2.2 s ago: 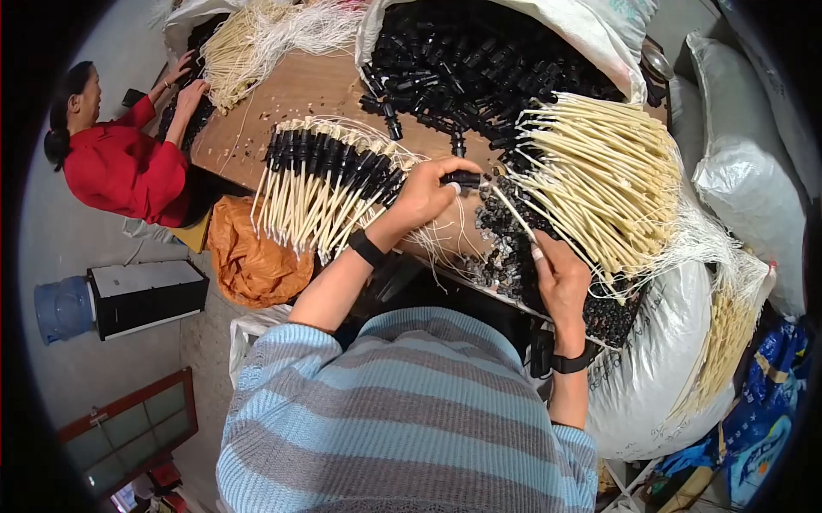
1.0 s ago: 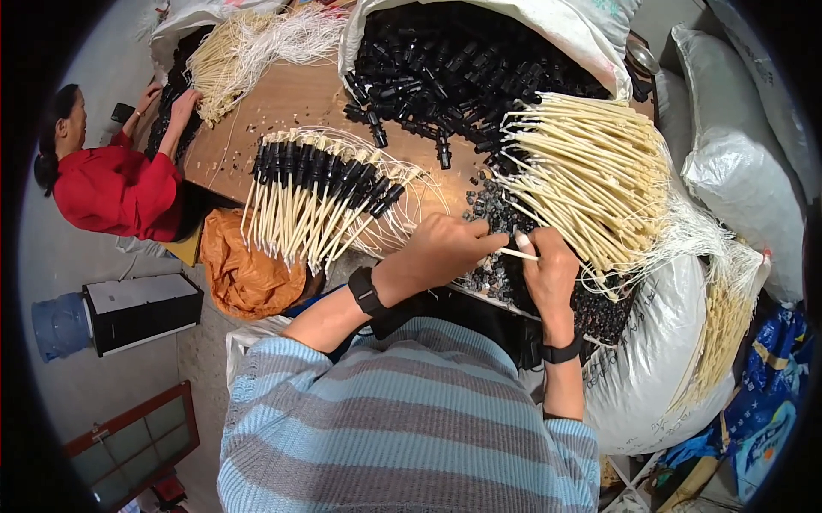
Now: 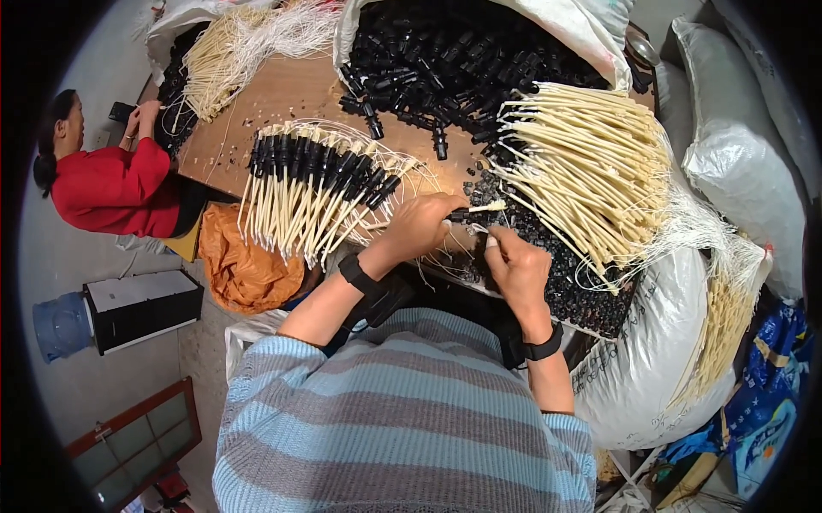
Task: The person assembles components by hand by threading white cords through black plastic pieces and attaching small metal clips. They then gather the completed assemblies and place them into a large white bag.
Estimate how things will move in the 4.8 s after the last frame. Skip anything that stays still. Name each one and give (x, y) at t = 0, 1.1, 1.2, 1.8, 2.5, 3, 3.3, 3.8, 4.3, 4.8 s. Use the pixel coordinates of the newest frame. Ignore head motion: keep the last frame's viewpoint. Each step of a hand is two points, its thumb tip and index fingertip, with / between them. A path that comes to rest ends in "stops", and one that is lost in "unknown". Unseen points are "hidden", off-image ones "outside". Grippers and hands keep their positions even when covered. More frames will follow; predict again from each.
black plastic tube piece: (459, 214) (479, 245) (479, 245) (493, 238) (485, 242) (480, 227) (491, 233) (345, 158) (305, 153) hidden
cream rod with white cord: (478, 209) (451, 243) (451, 244) (462, 237) (484, 234) (502, 232) (503, 241) (363, 134) (294, 172) hidden
left hand: (441, 221)/(464, 202) (459, 195)/(469, 188) (458, 189)/(469, 181) (472, 202)/(484, 193) (479, 224)/(487, 219) (468, 232)/(485, 218) (468, 234)/(480, 226) (338, 168)/(335, 153) (306, 162)/(297, 142) (440, 155)/(448, 142)
right hand: (489, 240)/(490, 231) (494, 245)/(492, 238) (495, 245)/(494, 239) (508, 235)/(505, 237) (498, 235)/(500, 228) (501, 243)/(497, 224) (491, 240)/(501, 240) (481, 215)/(483, 200) (464, 248)/(459, 232) (562, 247)/(568, 242)

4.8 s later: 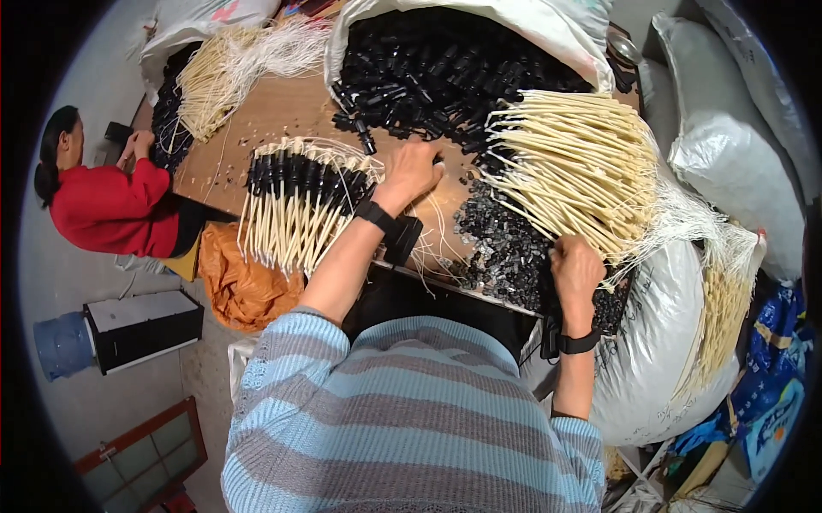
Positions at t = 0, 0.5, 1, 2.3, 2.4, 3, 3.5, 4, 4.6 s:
black plastic tube piece: (437, 159) (457, 193) (433, 189) (435, 201) (438, 202) (457, 199) (460, 218) (466, 229) (471, 235)
cream rod with white cord: hidden hidden (483, 213) (469, 196) (471, 197) (478, 187) (481, 214) (489, 226) hidden
left hand: (434, 167)/(441, 154) (450, 204)/(463, 185) (432, 199)/(446, 185) (438, 214)/(444, 194) (443, 216)/(450, 196) (464, 208)/(467, 211) (444, 227)/(465, 208) (446, 234)/(469, 217) (451, 240)/(476, 224)
right hand: (557, 249)/(562, 244) (563, 241)/(568, 235) (522, 249)/(520, 237) (575, 212)/(557, 222) (567, 213)/(555, 223) (496, 240)/(497, 236) (493, 238)/(493, 230) (487, 243)/(486, 234) (488, 243)/(484, 231)

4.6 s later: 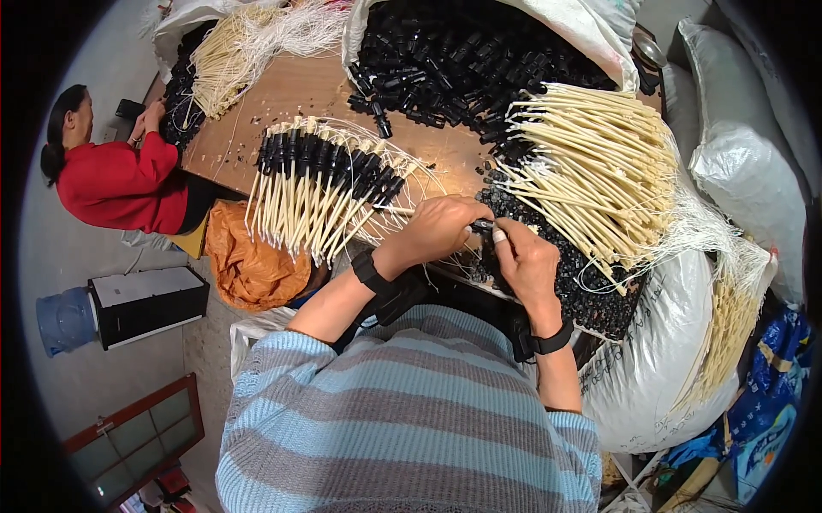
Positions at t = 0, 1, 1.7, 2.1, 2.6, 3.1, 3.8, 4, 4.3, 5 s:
black plastic tube piece: (482, 226) hidden (510, 227) (500, 229) (489, 225) (480, 227) (468, 229) (442, 210) (397, 178) hidden
cream rod with white cord: hidden hidden (557, 242) (546, 245) hidden hidden (508, 238) (512, 240) (433, 159) hidden
small metal clip: hidden hidden (515, 218) (496, 220) hidden hidden hidden hidden hidden hidden
left hand: (461, 230)/(487, 215) (476, 233)/(483, 225) (495, 220)/(509, 216) (485, 216)/(493, 212) (470, 229)/(491, 212) (466, 230)/(476, 214) (460, 234)/(469, 221) (462, 235)/(476, 229) (392, 187)/(396, 169) (475, 160)/(483, 147)
right hand: (499, 236)/(496, 223) (489, 243)/(486, 234) (523, 226)/(521, 224) (503, 235)/(506, 228) (509, 241)/(507, 223) (494, 242)/(490, 226) (492, 247)/(486, 226) (485, 236)/(492, 229) (501, 214)/(509, 196) (589, 224)/(591, 216)

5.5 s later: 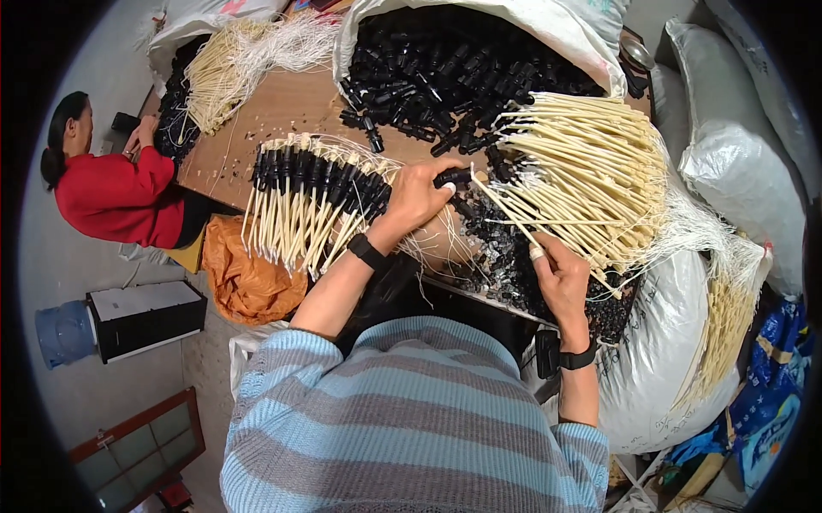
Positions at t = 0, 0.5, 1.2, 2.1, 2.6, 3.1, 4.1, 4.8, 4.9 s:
black plastic tube piece: (452, 177) (450, 188) (440, 200) (479, 239) (480, 246) (475, 250) (482, 266) (502, 244) (499, 242)
cream rod with white cord: (506, 210) (499, 216) (463, 193) (501, 238) (399, 230) (393, 230) (446, 270) (543, 249) (539, 249)
left hand: (443, 183)/(452, 163) (438, 194)/(455, 181) (453, 213)/(455, 204) (456, 238)/(480, 226) (458, 246)/(483, 232) (470, 243)/(478, 240) (443, 184)/(453, 174) (493, 238)/(507, 236) (494, 238)/(506, 234)
right hand: (536, 250)/(537, 236) (532, 260)/(532, 245) (549, 257)/(550, 263) (494, 249)/(493, 241) (498, 251)/(496, 240) (487, 255)/(487, 242) (496, 259)/(495, 255) (513, 237)/(515, 233) (508, 238)/(511, 230)

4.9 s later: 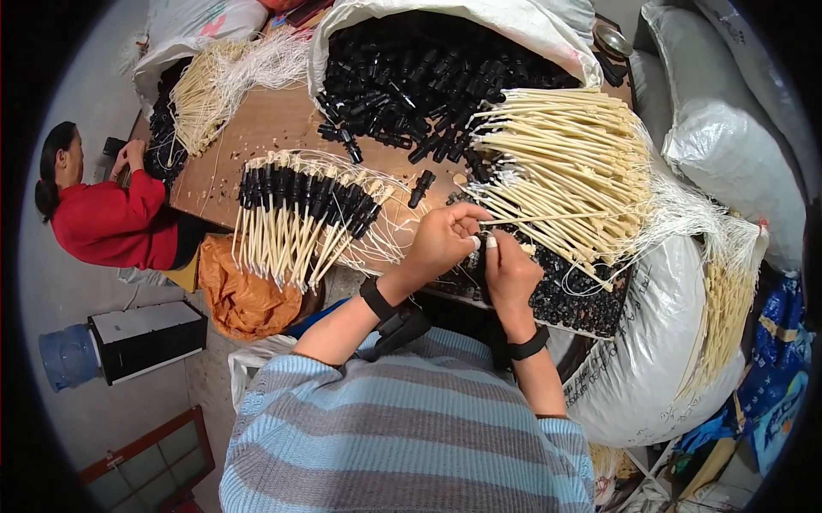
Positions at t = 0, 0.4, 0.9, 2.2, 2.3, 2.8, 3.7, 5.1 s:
black plastic tube piece: (483, 244) (473, 239) (461, 237) hidden hidden hidden hidden hidden
cream rod with white cord: (524, 248) (515, 245) (503, 242) hidden hidden hidden hidden hidden
black plastic tube piece: (421, 189) (421, 189) (421, 189) (420, 179) (410, 190) (422, 208) (410, 214) (473, 243)
left hand: (477, 240)/(488, 235) (461, 231)/(467, 227) (452, 244)/(472, 228) (426, 191)/(437, 186) (419, 190)/(431, 187) (435, 212)/(445, 196) (428, 219)/(454, 190) (448, 249)/(466, 229)
right hand: (492, 239)/(495, 231) (482, 248)/(485, 238) (490, 256)/(484, 235) (562, 224)/(561, 217) (545, 221)/(545, 213) (502, 255)/(496, 236) (504, 258)/(499, 239) (501, 251)/(500, 243)

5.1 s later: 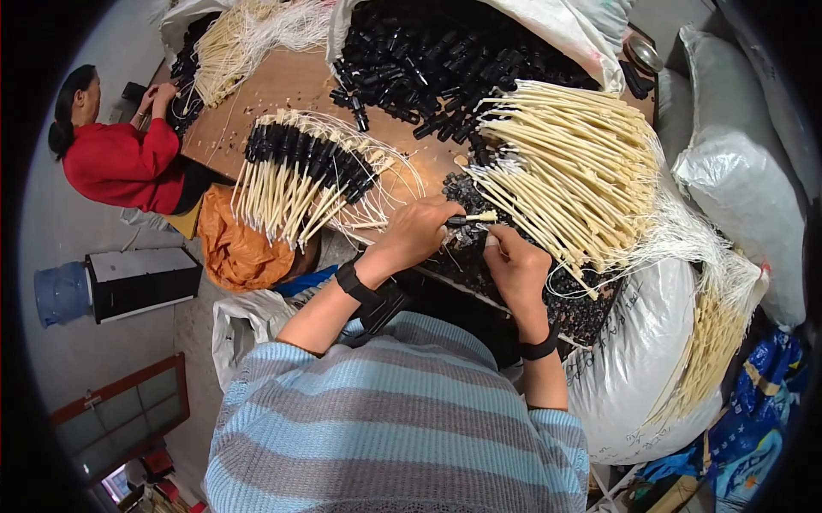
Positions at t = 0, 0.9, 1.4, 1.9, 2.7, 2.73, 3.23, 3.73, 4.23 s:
black plastic tube piece: (455, 221) (464, 247) (473, 240) (442, 219) (463, 237) (462, 236) (462, 231) (415, 197) hidden
cream rod with white cord: (478, 218) (452, 229) (438, 235) hidden hidden hidden (492, 239) (449, 189) hidden
left hand: (439, 227)/(460, 211) (452, 238)/(462, 231) (444, 182)/(454, 170) (450, 220)/(456, 217) (456, 231)/(473, 216) (456, 230)/(472, 216) (450, 242)/(475, 219) (412, 195)/(415, 188) (432, 138)/(437, 120)
right hand: (491, 238)/(491, 229) (476, 247)/(476, 239) (490, 240)/(488, 237) (466, 223)/(467, 223) (470, 244)/(473, 242) (469, 245)/(471, 243) (485, 253)/(483, 232) (483, 222)/(497, 199) (544, 242)/(546, 238)

